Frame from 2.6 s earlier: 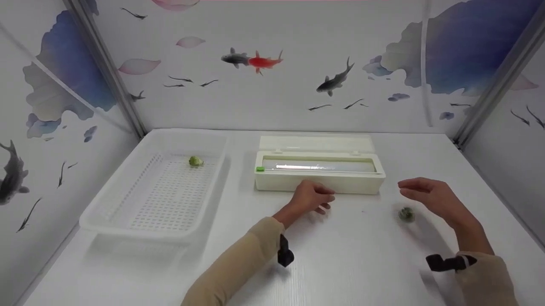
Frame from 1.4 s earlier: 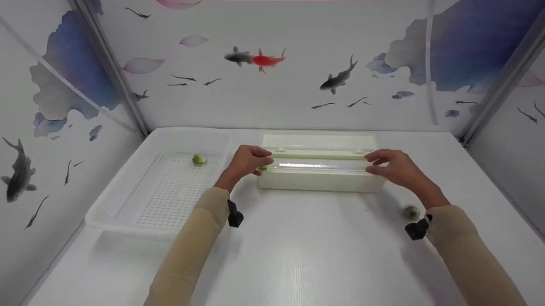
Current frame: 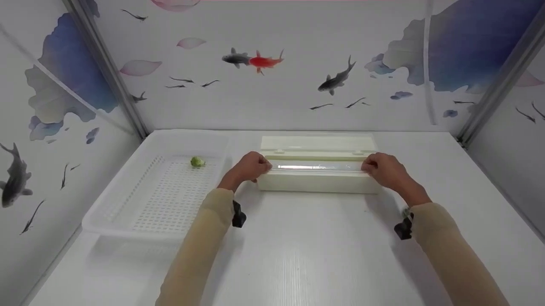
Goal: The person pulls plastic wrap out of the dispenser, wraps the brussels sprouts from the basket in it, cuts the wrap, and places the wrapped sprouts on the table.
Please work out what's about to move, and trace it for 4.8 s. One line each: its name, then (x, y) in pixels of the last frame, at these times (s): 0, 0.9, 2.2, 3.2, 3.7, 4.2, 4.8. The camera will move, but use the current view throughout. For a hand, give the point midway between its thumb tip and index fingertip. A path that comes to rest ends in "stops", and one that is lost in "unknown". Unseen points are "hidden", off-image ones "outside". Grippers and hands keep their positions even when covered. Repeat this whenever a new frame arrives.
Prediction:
clear plastic wrap sheet: (318, 167) (318, 163) (320, 157) (321, 148) (322, 143) (322, 137) (323, 132)
left hand: (275, 168) (274, 154) (274, 138) (272, 124) (272, 116) (271, 106) (270, 94)
right hand: (366, 170) (368, 159) (373, 145) (379, 128) (382, 119) (385, 107) (390, 95)

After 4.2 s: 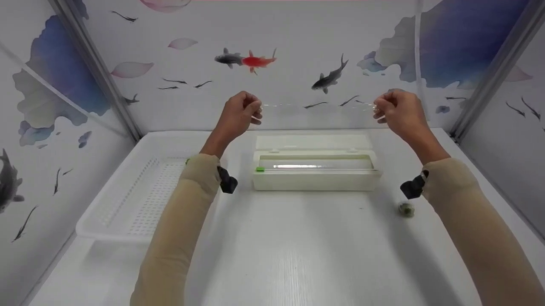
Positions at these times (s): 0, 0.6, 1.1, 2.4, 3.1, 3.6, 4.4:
clear plastic wrap sheet: (316, 136) (317, 131) (318, 123) (322, 150) (320, 205) (321, 211) (322, 213)
left hand: (265, 106) (264, 94) (262, 81) (261, 142) (265, 230) (272, 240) (269, 249)
right hand: (378, 105) (382, 93) (388, 77) (408, 138) (390, 222) (384, 237) (388, 236)

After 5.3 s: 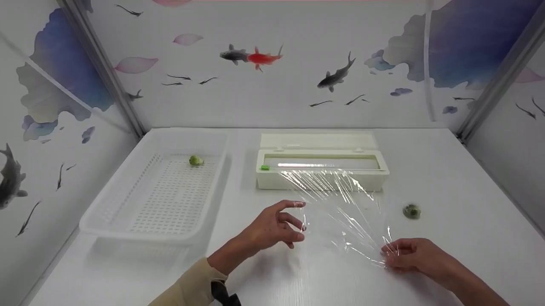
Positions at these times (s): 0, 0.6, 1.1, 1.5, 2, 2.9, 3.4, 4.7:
clear plastic wrap sheet: (339, 214) (327, 215) stops
left hand: (309, 222) (281, 249) (274, 256) (272, 257) (269, 237) (268, 190) (267, 189) (212, 129)

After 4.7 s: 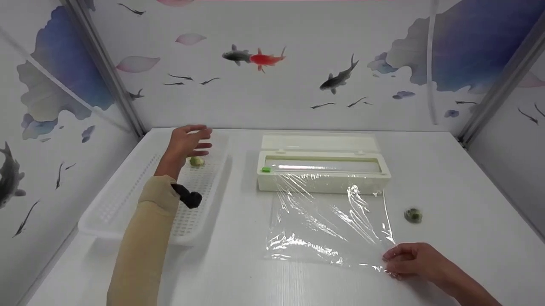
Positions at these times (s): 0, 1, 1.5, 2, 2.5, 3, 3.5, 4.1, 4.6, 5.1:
green brussels sprout: (197, 162) (197, 162) (197, 161) (194, 156) (192, 151) (186, 135) (183, 118) (222, 113) (269, 128) (311, 169)
left hand: (214, 130) (187, 149) (192, 156) unknown

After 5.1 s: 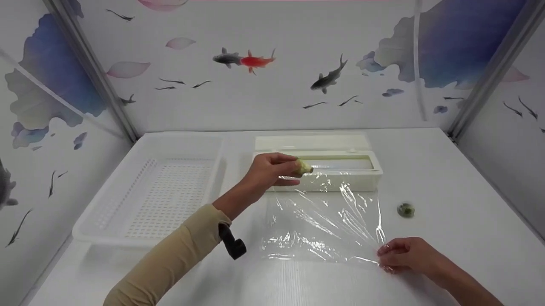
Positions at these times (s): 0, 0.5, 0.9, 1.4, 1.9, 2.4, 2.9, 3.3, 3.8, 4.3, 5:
green brussels sprout: (303, 167) (321, 196) (326, 211) (327, 228) (326, 233) (326, 239) stops
left hand: (303, 163) (322, 193) (326, 207) (327, 227) (326, 233) (323, 237) (308, 231) (281, 246) (273, 254) (273, 239) (274, 230)
right hand: (382, 258) (381, 258) (383, 259) (383, 260) (382, 259) (382, 259) (389, 253) (391, 251) (383, 259) (385, 246) (379, 242)

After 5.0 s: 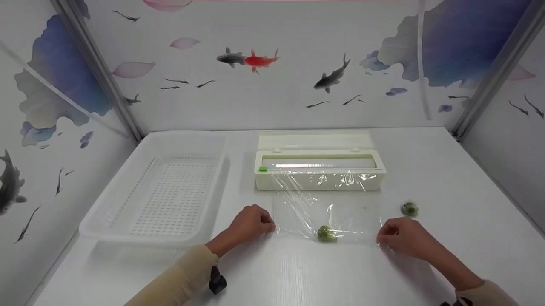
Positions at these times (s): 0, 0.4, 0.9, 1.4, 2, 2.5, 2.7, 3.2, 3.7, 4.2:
green brussels sprout: (325, 233) (325, 233) (325, 233) (329, 235) (327, 231) (326, 228) (326, 226) (325, 222) (324, 218) (326, 215)
left hand: (277, 228) (281, 220) (319, 233) (329, 233) (326, 228) (325, 222) (326, 224) (325, 219) stops
right hand: (382, 240) (385, 233) (352, 233) (338, 238) (337, 232) (335, 227) (335, 226) (333, 223) (332, 218) (332, 216)

